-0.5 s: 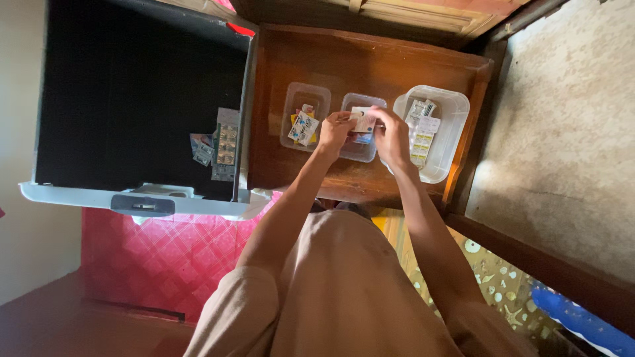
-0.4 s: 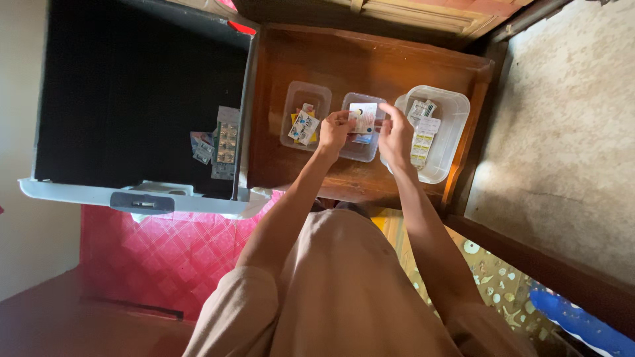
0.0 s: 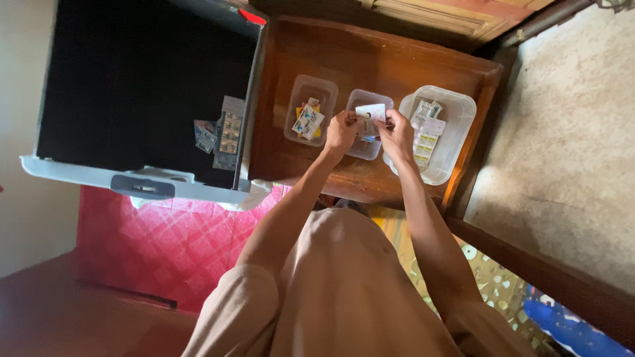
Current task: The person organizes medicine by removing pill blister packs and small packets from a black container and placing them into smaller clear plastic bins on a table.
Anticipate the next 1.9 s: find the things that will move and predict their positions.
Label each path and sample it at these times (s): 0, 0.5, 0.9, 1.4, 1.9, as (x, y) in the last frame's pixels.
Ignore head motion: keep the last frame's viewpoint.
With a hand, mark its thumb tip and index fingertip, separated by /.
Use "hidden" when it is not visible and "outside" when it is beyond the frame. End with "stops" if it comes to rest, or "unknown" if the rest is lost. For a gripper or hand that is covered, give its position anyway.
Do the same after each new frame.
small white medicine packet: (370, 118) (368, 126) (336, 113) (181, 101) (171, 109)
left hand: (362, 124)/(359, 116) (361, 124)/(359, 116) (322, 114)/(318, 100) (155, 96)/(155, 85) (155, 103)/(151, 100)
right hand: (377, 122)/(380, 115) (372, 127)/(374, 116) (343, 112)/(340, 102) (193, 97)/(183, 88) (175, 103)/(173, 97)

